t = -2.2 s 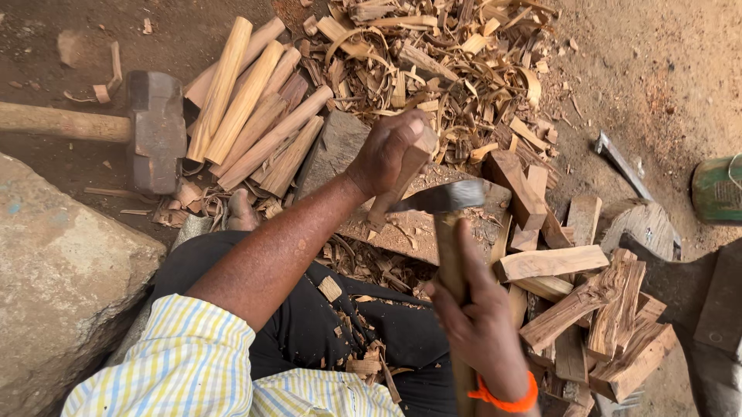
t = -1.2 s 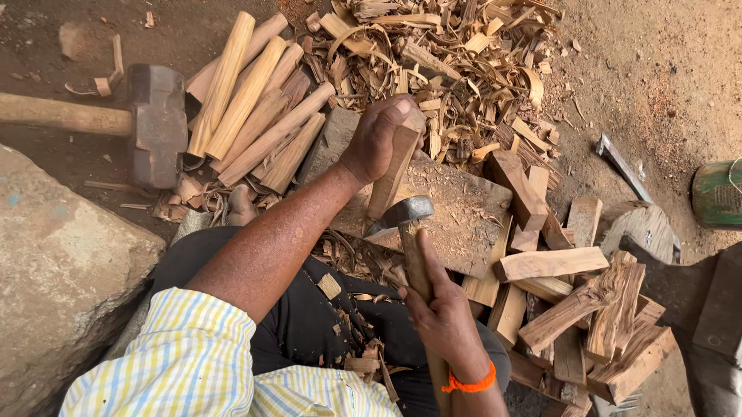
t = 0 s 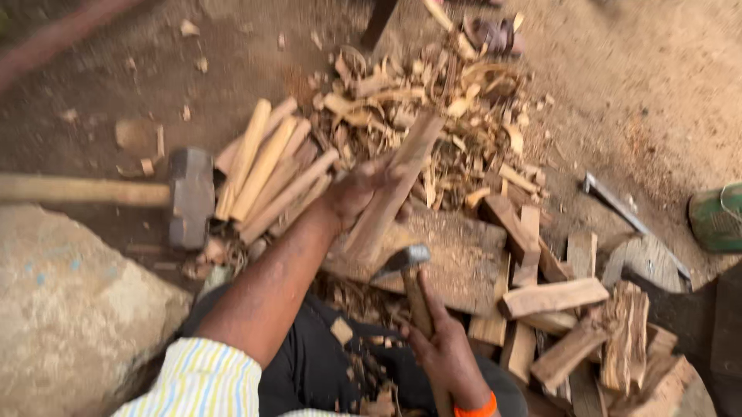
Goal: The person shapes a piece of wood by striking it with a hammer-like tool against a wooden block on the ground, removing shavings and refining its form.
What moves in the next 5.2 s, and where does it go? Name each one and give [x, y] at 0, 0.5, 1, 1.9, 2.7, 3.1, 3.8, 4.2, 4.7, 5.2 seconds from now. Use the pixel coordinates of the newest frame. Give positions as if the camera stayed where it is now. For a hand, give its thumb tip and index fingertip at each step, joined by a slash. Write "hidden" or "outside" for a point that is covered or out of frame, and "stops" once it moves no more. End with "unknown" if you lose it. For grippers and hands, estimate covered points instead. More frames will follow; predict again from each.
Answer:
short squared piece of wood: [394, 188] [383, 213] [381, 212] [383, 216] [377, 219] [385, 223] [387, 227] [385, 223] [383, 222] [381, 217]
hand adze with wooden handle: [420, 303] [413, 302] [482, 301] [508, 295] [487, 301] [437, 290] [535, 302] [453, 296] [444, 291] [421, 307]
left hand: [401, 169]/[422, 163] [382, 170]/[404, 186] [383, 170]/[400, 184] [389, 179]/[401, 194] [378, 158]/[396, 183] [388, 166]/[407, 191] [394, 177]/[409, 200] [391, 169]/[409, 191] [388, 166]/[405, 189] [380, 162]/[399, 183]
right hand: [407, 331]/[424, 273] [416, 326]/[420, 270] [451, 326]/[497, 254] [480, 315]/[549, 255] [466, 327]/[506, 263] [423, 314]/[445, 250] [503, 323]/[586, 256] [431, 322]/[454, 253] [430, 315]/[449, 252] [417, 328]/[420, 267]

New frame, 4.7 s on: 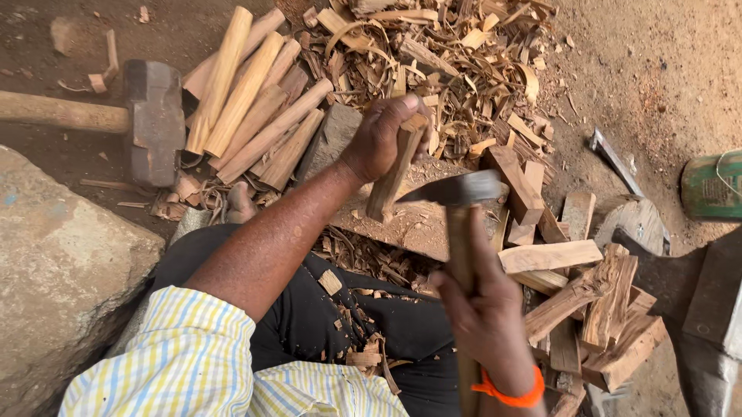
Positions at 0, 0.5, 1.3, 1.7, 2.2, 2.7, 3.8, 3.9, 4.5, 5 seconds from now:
short squared piece of wood: [397, 167] [394, 160] [392, 157] [391, 170] [398, 181] [402, 185] [396, 188] [397, 180] stops
hand adze with wooden handle: [460, 253] [430, 265] [423, 264] [540, 279] [592, 293] [666, 312] [502, 251] [468, 245] [527, 256] [572, 263]
left hand: [410, 99]/[425, 129] [402, 92]/[419, 121] [400, 82]/[420, 119] [410, 98]/[423, 130] [420, 124]/[430, 150] [428, 143]/[430, 158] [426, 137]/[418, 161] [420, 130]/[419, 154] [421, 120]/[424, 146] [420, 124]/[427, 152]
right hand: [440, 275]/[473, 210] [422, 286]/[435, 223] [410, 290]/[431, 225] [483, 286]/[570, 226] [530, 298]/[634, 263] [575, 314]/outside [445, 268]/[491, 196] [442, 267]/[485, 195] [485, 282]/[561, 216] [503, 294]/[574, 226]

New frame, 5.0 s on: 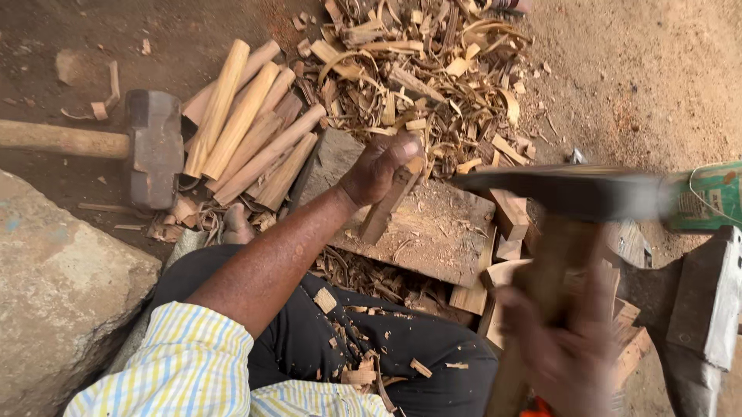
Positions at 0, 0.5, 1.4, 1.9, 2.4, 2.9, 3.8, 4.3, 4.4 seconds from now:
short squared piece of wood: [391, 198] [391, 191] [388, 190] [386, 182] [387, 180] [417, 162] [392, 195] stops
hand adze with wooden handle: [556, 276] [450, 259] [533, 292] [550, 300] [463, 279] [422, 276] [437, 280] [412, 280] [412, 281]
left hand: [410, 147]/[417, 173] [405, 134]/[418, 161] [404, 136]/[413, 161] [395, 130]/[405, 151] [398, 124]/[409, 147] [380, 93]/[422, 114] [416, 149]/[414, 162] [410, 144]/[412, 161] [415, 148]/[418, 161]
right hand: [494, 308]/[557, 241] [429, 287]/[467, 220] [419, 289]/[436, 227] [494, 312]/[546, 255] [440, 285]/[485, 222] [407, 288]/[429, 237] [420, 302]/[445, 238] [407, 302]/[424, 242] [396, 294]/[417, 238]

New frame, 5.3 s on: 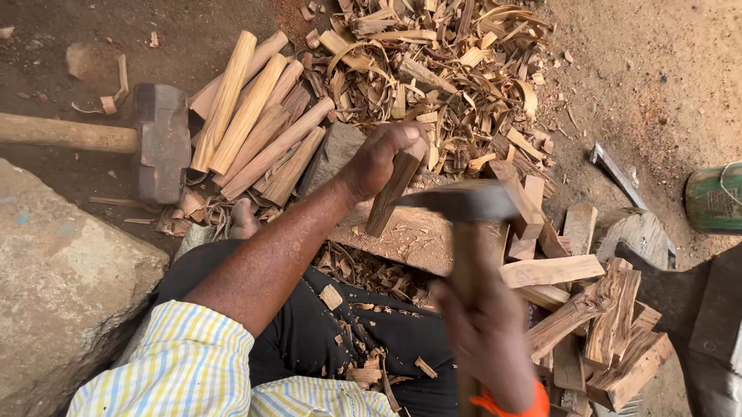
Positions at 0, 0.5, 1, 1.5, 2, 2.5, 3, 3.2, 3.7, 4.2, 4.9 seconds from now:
short squared piece of wood: [395, 188] [398, 193] [402, 199] [397, 205] [396, 200] [393, 193] [390, 191] [394, 190] [389, 195] [396, 191] [387, 185]
hand adze with wooden handle: [467, 269] [484, 267] [625, 312] [641, 310] [681, 314] [677, 312] [628, 295] [441, 263] [430, 265] [459, 281] [410, 286]
left hand: [410, 133]/[423, 158] [419, 150]/[426, 168] [422, 162]/[431, 179] [424, 165]/[425, 184] [421, 159]/[422, 177] [413, 150]/[419, 170] [410, 145]/[417, 165] [409, 143]/[416, 167] [407, 143]/[420, 163] [411, 150]/[418, 166] [398, 130]/[409, 150]
right hand: [456, 284]/[505, 218] [459, 284]/[492, 226] [544, 313]/[598, 281] [511, 293]/[539, 260] [525, 300]/[603, 237] [539, 310]/[594, 273] [565, 311]/[692, 258] [435, 279]/[463, 224] [416, 282]/[435, 223] [444, 298]/[471, 236] [398, 299]/[415, 244]

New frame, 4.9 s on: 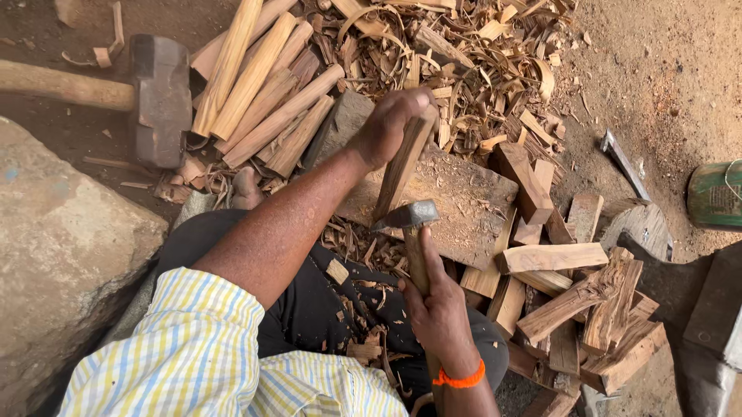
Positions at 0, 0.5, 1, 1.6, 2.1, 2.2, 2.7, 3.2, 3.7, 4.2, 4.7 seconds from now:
short squared piece of wood: [405, 162] [401, 139] [401, 133] [408, 141] [419, 162] [419, 166] [416, 169] [420, 155] [417, 155] stops
hand adze with wooden handle: [419, 269] [426, 268] [428, 277] [425, 272] [618, 291] [527, 249] [513, 243] [694, 310] [735, 317] [734, 309] [703, 295]
left hand: [424, 102]/[431, 125] [419, 59]/[436, 95] [420, 40]/[419, 62] [423, 49]/[441, 87] [445, 106]/[452, 132] [449, 111]/[452, 138] [451, 121]/[451, 145] [443, 100]/[449, 127] [448, 104]/[452, 126] [447, 103]/[447, 127] [443, 98]/[449, 123]
right hand: [405, 281]/[428, 227] [412, 295]/[440, 242] [459, 240]/[484, 206] [408, 301]/[441, 236] [549, 322]/[707, 282] [489, 286]/[586, 224] [485, 273]/[564, 215] [596, 328]/outside [575, 307]/outside [539, 299]/[650, 229] [546, 301]/[689, 249]

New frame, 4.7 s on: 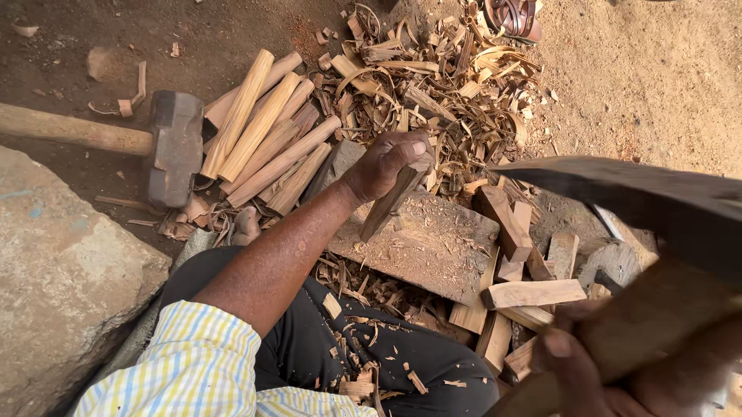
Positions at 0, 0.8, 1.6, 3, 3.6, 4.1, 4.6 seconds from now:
hand adze with wooden handle: [643, 313] [444, 260] [584, 289] [451, 275] [478, 291] [468, 289] [428, 281]
left hand: [418, 149]/[425, 169] [410, 127]/[425, 153] [411, 139]/[420, 156] [404, 135]/[411, 151] [404, 137]/[414, 152] [399, 135]/[411, 146] [406, 139]/[418, 170]
right hand: [515, 325]/[623, 273] [425, 289]/[465, 226] [511, 321]/[627, 267] [433, 305]/[470, 245] [447, 321]/[491, 260] [426, 316]/[460, 259] [416, 310]/[441, 245]

